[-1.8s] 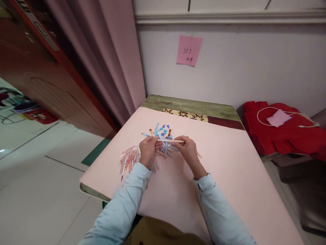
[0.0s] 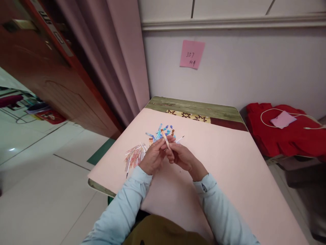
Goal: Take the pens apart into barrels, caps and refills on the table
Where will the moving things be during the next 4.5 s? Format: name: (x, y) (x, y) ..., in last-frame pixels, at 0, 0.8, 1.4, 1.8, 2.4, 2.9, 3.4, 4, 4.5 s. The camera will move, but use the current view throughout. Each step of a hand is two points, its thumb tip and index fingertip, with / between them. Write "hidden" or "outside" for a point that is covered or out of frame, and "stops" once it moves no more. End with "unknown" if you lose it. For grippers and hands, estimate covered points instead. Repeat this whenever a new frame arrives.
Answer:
peach pen barrel: (167, 142) (167, 147) (170, 145) (174, 142) (173, 141) hidden hidden hidden hidden
orange pen cap: (164, 135) hidden hidden (148, 136) (145, 136) hidden hidden hidden hidden
left hand: (166, 139)/(172, 138) (162, 137)/(164, 139) (158, 135)/(159, 138) (157, 137)/(155, 139) (153, 137)/(149, 135) (154, 144)/(154, 145) (154, 141)/(155, 141) (141, 135)/(144, 134) (141, 134)/(143, 131)
right hand: (168, 144)/(167, 151) (167, 143)/(167, 152) (166, 146)/(167, 149) (173, 143)/(172, 143) (174, 145)/(170, 138) (186, 140)/(184, 142) (182, 144)/(178, 138) stops

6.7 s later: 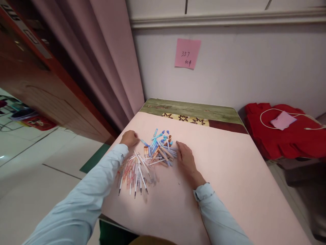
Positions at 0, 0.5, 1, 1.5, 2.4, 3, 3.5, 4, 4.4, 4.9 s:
left hand: (138, 141)/(137, 140) (141, 139)/(139, 138) (136, 138)/(135, 136) (141, 144)/(141, 142) (167, 144)/(171, 140) (157, 143)/(160, 142) (182, 189)/(186, 191) (186, 154)/(187, 154) (179, 167)/(175, 165) (175, 184)/(176, 170)
right hand: (179, 151)/(176, 143) (178, 152)/(173, 147) (178, 152)/(173, 148) (177, 151)/(172, 148) (177, 152)/(172, 149) (181, 150)/(176, 145) unknown

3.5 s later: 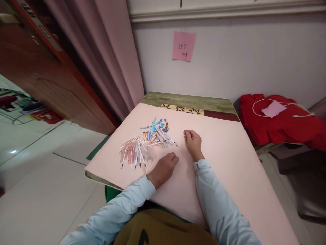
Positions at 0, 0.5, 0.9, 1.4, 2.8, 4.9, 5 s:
left hand: (174, 164)/(178, 166) (179, 137)/(179, 137) (173, 147)/(169, 146) (168, 160)/(169, 149) (164, 148)/(168, 144) (152, 117)/(153, 119) (150, 118)/(152, 120)

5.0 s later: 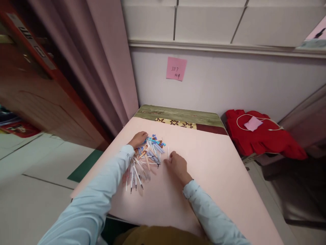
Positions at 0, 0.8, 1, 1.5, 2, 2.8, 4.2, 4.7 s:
pink paper table mat: (176, 178) (176, 178) (176, 178) (176, 178) (170, 172) (174, 166) (171, 164) (171, 164)
left hand: (148, 133)/(148, 135) (144, 134)/(145, 135) (145, 133)/(146, 132) (164, 158)/(159, 164) (177, 216)/(184, 188) (191, 212)/(193, 184) (173, 144)/(174, 147) (168, 122)/(176, 142)
right hand: (168, 159)/(171, 158) (168, 148)/(165, 146) (169, 148)/(166, 147) (170, 160)/(170, 165) (211, 169)/(223, 161) (218, 164)/(228, 156) (183, 146)/(182, 149) (195, 125)/(186, 145)

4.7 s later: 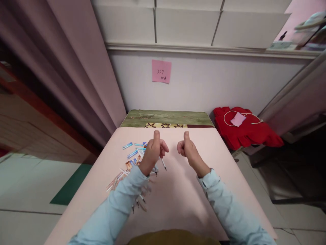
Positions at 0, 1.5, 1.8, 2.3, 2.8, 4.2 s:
left hand: (158, 133)/(168, 152) (150, 136)/(153, 144) (102, 171)/(96, 169) (110, 177)/(99, 172) (109, 177)/(100, 172) (129, 151)/(130, 147)
right hand: (186, 133)/(179, 154) (185, 143)/(186, 143) (213, 168)/(224, 159) (214, 172)/(226, 163) stops

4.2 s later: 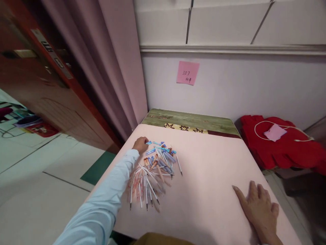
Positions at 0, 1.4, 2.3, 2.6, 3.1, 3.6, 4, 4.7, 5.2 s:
left hand: (148, 146)/(149, 143) (147, 145)/(149, 146) (149, 145)/(149, 143) (145, 147)/(146, 147) (148, 160)/(147, 162) (146, 149)/(146, 145) (153, 154)/(151, 147) (150, 155)/(154, 149) (144, 155)/(149, 149)
right hand: (237, 189)/(253, 182) (237, 188)/(252, 182) (184, 168)/(186, 172) (182, 167)/(184, 169) (182, 167)/(185, 168) (186, 165)/(186, 167) stops

